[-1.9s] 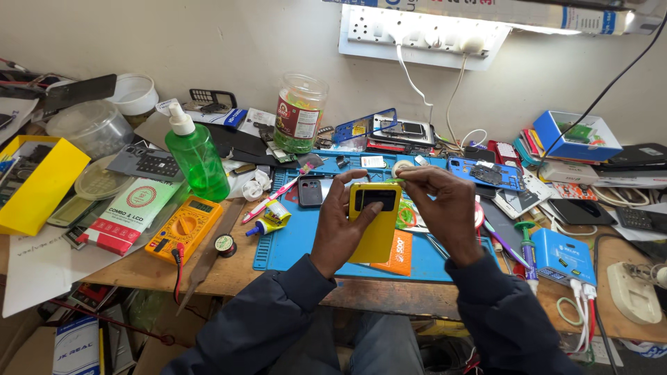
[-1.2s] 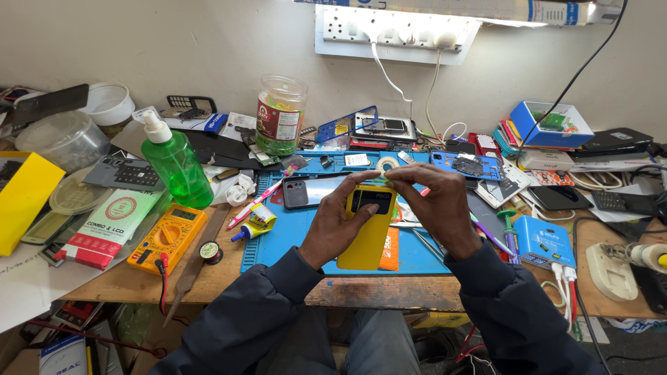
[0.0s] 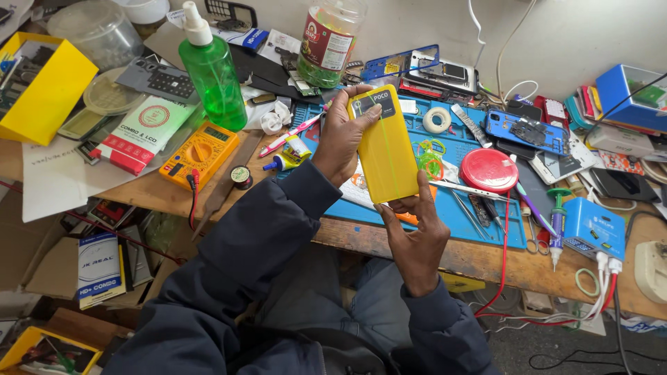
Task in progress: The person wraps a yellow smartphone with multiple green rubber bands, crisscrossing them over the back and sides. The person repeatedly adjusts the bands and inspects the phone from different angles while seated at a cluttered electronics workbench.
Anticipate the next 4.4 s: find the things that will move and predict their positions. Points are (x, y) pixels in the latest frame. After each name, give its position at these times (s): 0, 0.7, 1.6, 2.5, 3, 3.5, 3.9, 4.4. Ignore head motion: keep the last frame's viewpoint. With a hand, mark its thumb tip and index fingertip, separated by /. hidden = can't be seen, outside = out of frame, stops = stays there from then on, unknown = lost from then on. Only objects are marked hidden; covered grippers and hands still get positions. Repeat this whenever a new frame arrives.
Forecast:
yellow smartphone: (386, 145) (386, 150) (352, 113) (379, 154) (415, 223) (426, 253) (422, 257) (387, 177)
green rubber band: (384, 153) (387, 157) (385, 226) (400, 247) (440, 223) (439, 245) (426, 255) (389, 177)
left hand: (378, 106)/(373, 90) (380, 115)/(373, 97) (358, 110)/(353, 101) (379, 172)/(374, 119) (398, 243)/(414, 208) (425, 261)/(428, 216) (414, 238)/(425, 215) (373, 169)/(376, 143)
right hand: (381, 206)/(423, 168) (399, 204)/(423, 175) (397, 259)/(410, 245) (533, 264)/(419, 219) (626, 255)/(452, 211) (489, 190)/(475, 177) (470, 179)/(457, 171) (446, 231)/(462, 223)

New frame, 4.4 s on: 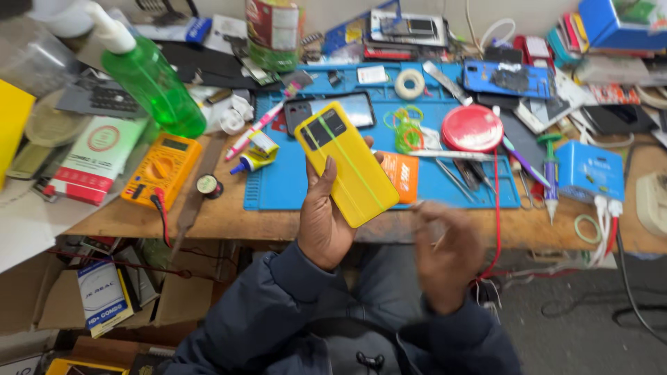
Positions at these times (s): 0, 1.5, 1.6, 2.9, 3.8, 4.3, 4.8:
yellow smartphone: (347, 165) (322, 169) (357, 178) (347, 197) (370, 221) (356, 183) (325, 167)
green rubber band: (349, 165) (324, 169) (363, 178) (349, 197) (374, 221) (358, 183) (325, 167)
orange-red rubber band: hidden (415, 129) (407, 138) (389, 173) hidden hidden hidden
left hand: (328, 160)/(331, 130) (289, 150)/(339, 139) (323, 154)/(381, 147) (300, 178)/(375, 164) (336, 183)/(402, 187) (312, 161)/(380, 157) (286, 161)/(329, 134)
right hand: (418, 212)/(431, 202) (428, 134)/(420, 140) (424, 144)/(415, 145) (406, 171)/(393, 149) (403, 156)/(399, 131) (418, 176)/(421, 161) (365, 225)/(378, 204)

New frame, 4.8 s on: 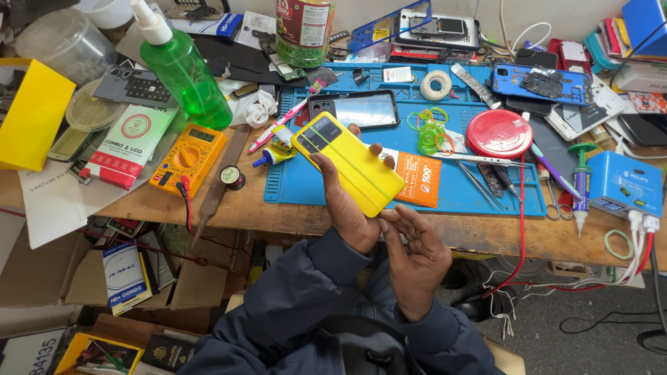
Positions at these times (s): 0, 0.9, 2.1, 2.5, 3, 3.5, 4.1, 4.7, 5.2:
yellow smartphone: (349, 165) (363, 201) (363, 209) (362, 214) (380, 203) (391, 169) (389, 168) (379, 150) (294, 86)
green rubber band: (349, 165) (362, 201) (362, 209) (362, 214) (380, 200) (392, 159) (397, 160) (380, 160) (292, 86)
orange-red rubber band: hidden (406, 191) (401, 199) (407, 200) (432, 176) (421, 149) (405, 164) (393, 161) (370, 226)
left hand: (311, 156)/(355, 132) (311, 175)/(399, 173) (330, 214)/(392, 180) (332, 219)/(392, 186) (386, 205)/(397, 187) (398, 178)/(401, 153) (392, 144)/(392, 138) (383, 128)/(380, 112) (308, 88)/(305, 75)
right hand: (386, 226)/(401, 205) (417, 189)/(402, 180) (410, 206)/(403, 203) (421, 208)/(414, 204) (446, 174)/(438, 140) (431, 171)/(436, 137) (395, 197)/(406, 179) (402, 198)/(388, 204) (391, 291)/(401, 267)

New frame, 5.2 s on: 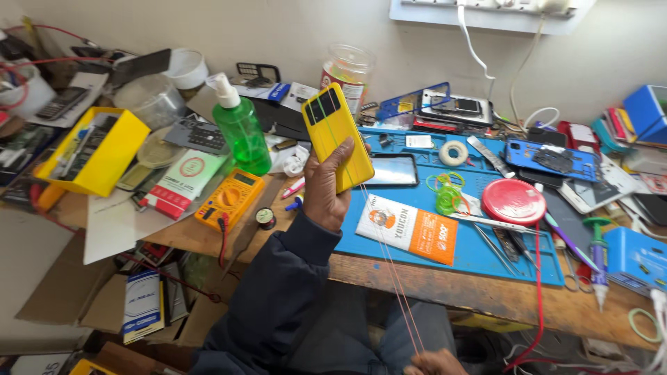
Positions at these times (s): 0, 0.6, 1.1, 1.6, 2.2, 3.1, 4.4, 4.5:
yellow smartphone: (338, 139) (344, 161) (352, 161) (377, 196) (399, 249) (407, 240) (397, 216) (397, 215)
green rubber band: (336, 139) (340, 159) (349, 161) (371, 195) (398, 243) (409, 240) (397, 216) (397, 215)
orange-red rubber band: (393, 266) (407, 279) (395, 267) (416, 264) (449, 234) (421, 247) (413, 225) (411, 223)
left hand: (349, 141)/(347, 130) (341, 172)/(350, 164) (353, 177)/(359, 167) (384, 227)/(384, 195) (398, 272)/(394, 249) (374, 227)/(419, 221) (361, 205)/(407, 198) (359, 204)/(407, 196)
right hand: (410, 334)/(420, 311) (531, 312)/(445, 259) (425, 334)/(414, 329) (503, 279)/(408, 250) (596, 246)/(448, 225) (457, 224)/(458, 203) (415, 280)/(424, 270) (409, 277)/(419, 268)

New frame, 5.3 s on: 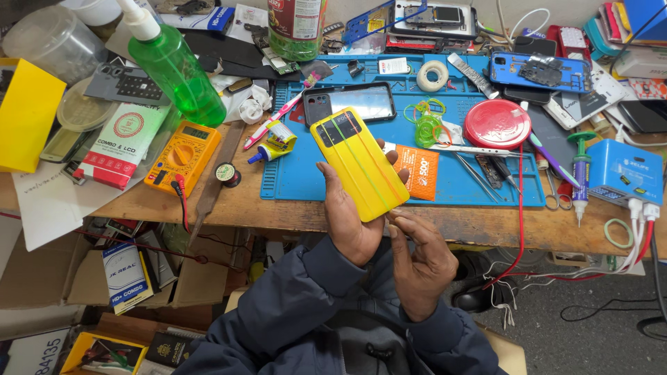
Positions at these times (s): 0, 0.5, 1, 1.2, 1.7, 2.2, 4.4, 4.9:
yellow smartphone: (360, 164) (357, 164) (370, 158) (340, 160) (371, 150) (370, 150) (326, 146) (379, 195)
green rubber band: (360, 164) (357, 164) (372, 158) (340, 160) (380, 148) (385, 149) (328, 154) (334, 165)
orange-red rubber band: (375, 167) (373, 167) (356, 162) (324, 158) (377, 157) (383, 159) (308, 153) (332, 145)
orange-red rubber band: hidden hidden hidden hidden (474, 109) (404, 147) (457, 228) (424, 217)
left hand: (317, 162)/(372, 142) (314, 166)/(362, 141) (347, 164)/(330, 127) (329, 152)/(336, 138) (361, 146)/(373, 134) (385, 149)/(406, 117) (338, 125)/(343, 118) (412, 235)/(401, 208)
right hand: (394, 229)/(401, 218) (392, 226)/(396, 215) (386, 211)/(386, 182) (417, 162)/(418, 157) (476, 120)/(469, 118) (416, 154)/(414, 146) unknown

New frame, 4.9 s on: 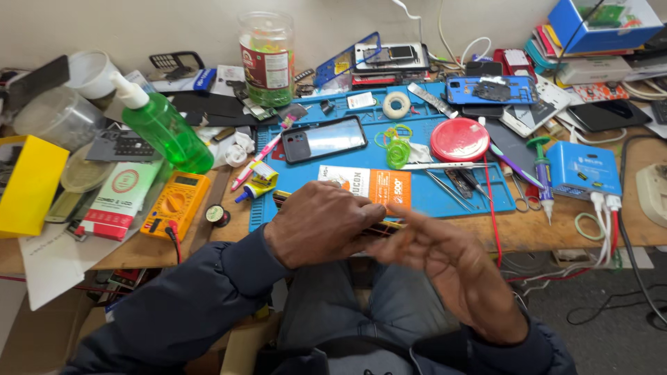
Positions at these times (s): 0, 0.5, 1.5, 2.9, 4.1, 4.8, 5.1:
yellow smartphone: (344, 214) (302, 190) (315, 198) (339, 133) (375, 131) (362, 106) (286, 73)
green rubber band: (297, 192) (304, 202) (316, 211) (342, 138) (378, 131) (365, 105) (286, 73)
orange-red rubber band: (293, 175) (313, 166) (326, 177) (348, 102) (364, 135) (351, 113) (280, 87)
orange-red rubber band: (381, 228) (369, 239) (369, 231) (365, 107) (363, 91) (351, 64) (248, 55)
left hand: (378, 246)/(365, 223) (330, 191)/(339, 177) (349, 201)/(343, 191) (363, 115)/(365, 112) (342, 95)/(351, 78) (345, 93)/(345, 80) (279, 76)/(276, 68)
right hand: (469, 256)/(391, 208) (388, 335)/(395, 296) (380, 299)/(386, 268) (387, 140)/(389, 132) (394, 114)/(378, 104) (388, 87)/(374, 76) (395, 120)/(397, 117)

